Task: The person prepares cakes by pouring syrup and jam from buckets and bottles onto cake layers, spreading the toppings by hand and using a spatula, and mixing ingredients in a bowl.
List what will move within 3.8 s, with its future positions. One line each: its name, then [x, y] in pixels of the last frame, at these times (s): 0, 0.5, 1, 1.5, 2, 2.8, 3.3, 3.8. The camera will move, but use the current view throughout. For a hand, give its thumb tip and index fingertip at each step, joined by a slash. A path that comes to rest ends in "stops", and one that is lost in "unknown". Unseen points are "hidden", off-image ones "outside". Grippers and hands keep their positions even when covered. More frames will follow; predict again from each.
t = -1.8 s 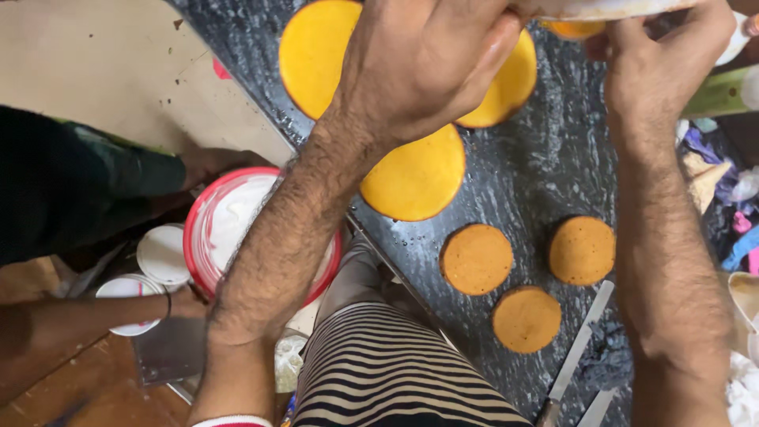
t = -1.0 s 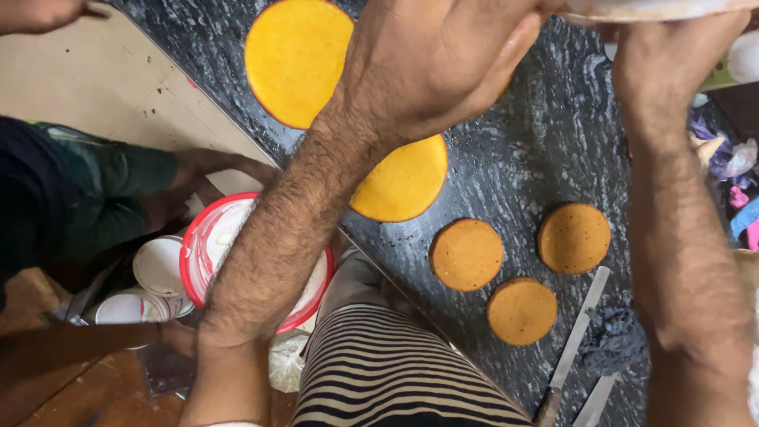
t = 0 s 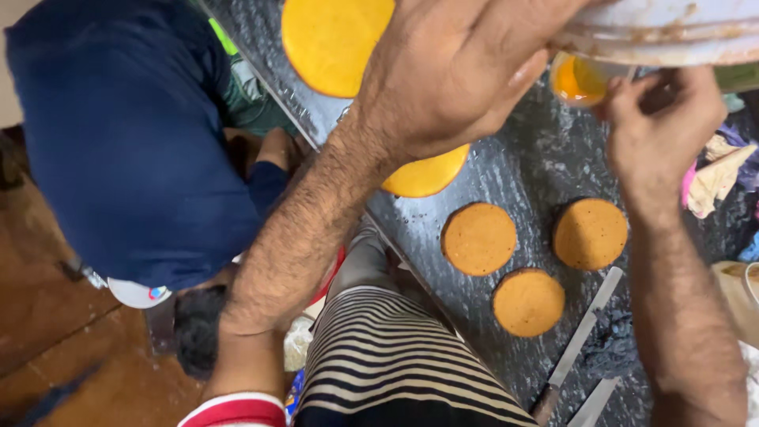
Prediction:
small white bucket: [664, 30] [649, 49] [670, 75] [648, 44] outside outside [568, 203] [635, 395]
small clear plastic cup: hidden hidden hidden hidden [509, 87] [593, 220] [637, 288] outside
left hand: [515, 46]/outside [507, 76]/[581, 27] [563, 86]/[629, 30] [486, 87]/[531, 45] [454, 83]/[476, 43] [442, 100]/[435, 76] [521, 243]/[540, 205] [640, 398]/[655, 375]
right hand: [631, 77]/[632, 68] [547, 48]/[561, 32] [555, 119]/[572, 109] [534, 75]/[535, 70] [525, 116]/[530, 109] [558, 132]/[577, 134] [632, 297]/[640, 298] outside

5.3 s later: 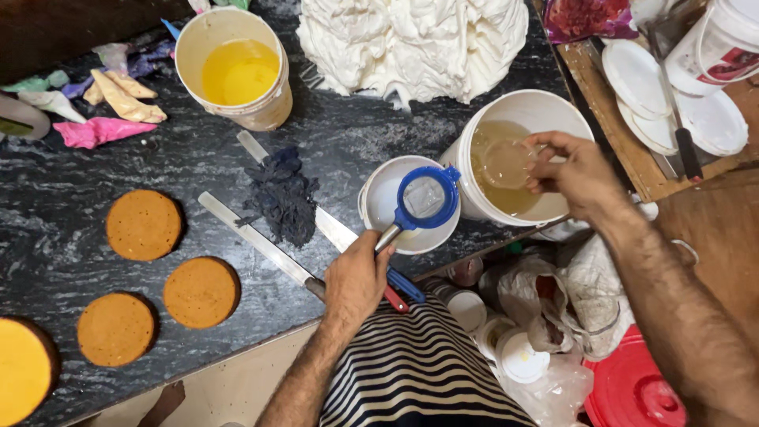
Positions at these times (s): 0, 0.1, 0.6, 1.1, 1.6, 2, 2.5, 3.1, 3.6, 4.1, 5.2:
small clear plastic cup: [510, 164] [515, 163] [474, 166] [504, 137] [500, 174] [515, 154] [543, 149] [557, 152] [574, 147] [556, 152] [539, 120]
right hand: [531, 168]/[524, 147] [536, 168]/[530, 145] [501, 169]/[500, 152] [521, 152]/[520, 136] [507, 181]/[492, 161] [540, 162]/[534, 139] [566, 158]/[565, 135] [587, 158]/[584, 138] [598, 155]/[599, 135] [589, 160]/[585, 139] [555, 156]/[554, 136]

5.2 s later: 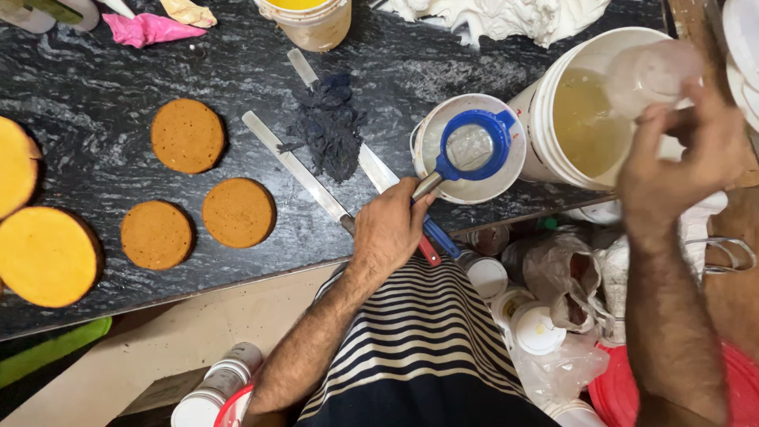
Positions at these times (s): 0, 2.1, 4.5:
left hand: [432, 194]/[416, 192] [408, 168]/[375, 123] outside
right hand: [656, 126]/[667, 101] [484, 155]/[495, 142] [218, 76]/[211, 43]

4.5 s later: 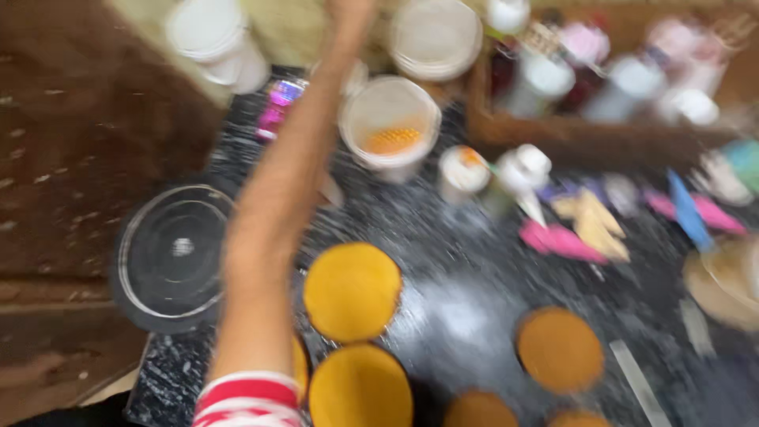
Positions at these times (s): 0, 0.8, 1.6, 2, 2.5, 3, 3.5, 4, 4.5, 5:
brown syrup bottle: hidden outside outside outside [519, 386] [465, 357] outside outside outside outside
left hand: outside outside outside outside [531, 426]/[496, 397] [498, 390]/[466, 342] outside outside outside outside
right hand: [712, 369]/[727, 342] outside outside outside outside outside outside outside outside outside

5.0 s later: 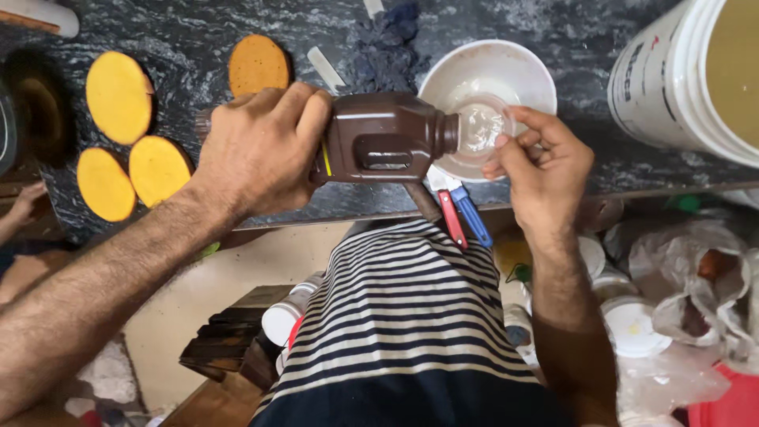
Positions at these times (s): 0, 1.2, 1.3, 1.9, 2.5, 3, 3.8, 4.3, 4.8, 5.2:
left hand: [301, 158]/[314, 106] [310, 160]/[319, 106] [312, 159]/[319, 108] [316, 157]/[321, 108] [316, 163]/[320, 108] stops

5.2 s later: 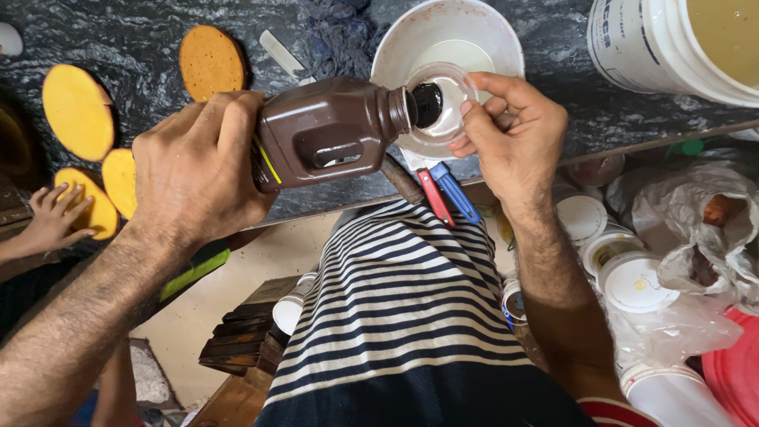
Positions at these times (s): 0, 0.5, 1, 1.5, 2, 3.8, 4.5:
small clear plastic cup: [440, 103] [440, 102] [441, 109] [454, 132] [389, 74] [434, 79] [417, 75]
brown syrup bottle: [325, 132] [321, 139] [313, 137] [308, 145] outside hidden outside
white bottle cap: hidden hidden hidden [348, 171] [348, 171] [348, 171] [256, 28]
left hand: [267, 160]/[250, 100] [290, 176]/[259, 111] [292, 179]/[261, 102] [285, 175]/[266, 120] [220, 28]/outside [186, 5]/[152, 1] [205, 62]/[156, 18]
right hand: [469, 104]/[470, 79] [471, 105]/[472, 79] [468, 114]/[472, 90] [480, 133]/[486, 107] [411, 90]/[396, 79] [454, 101]/[452, 86] [437, 82]/[441, 69]

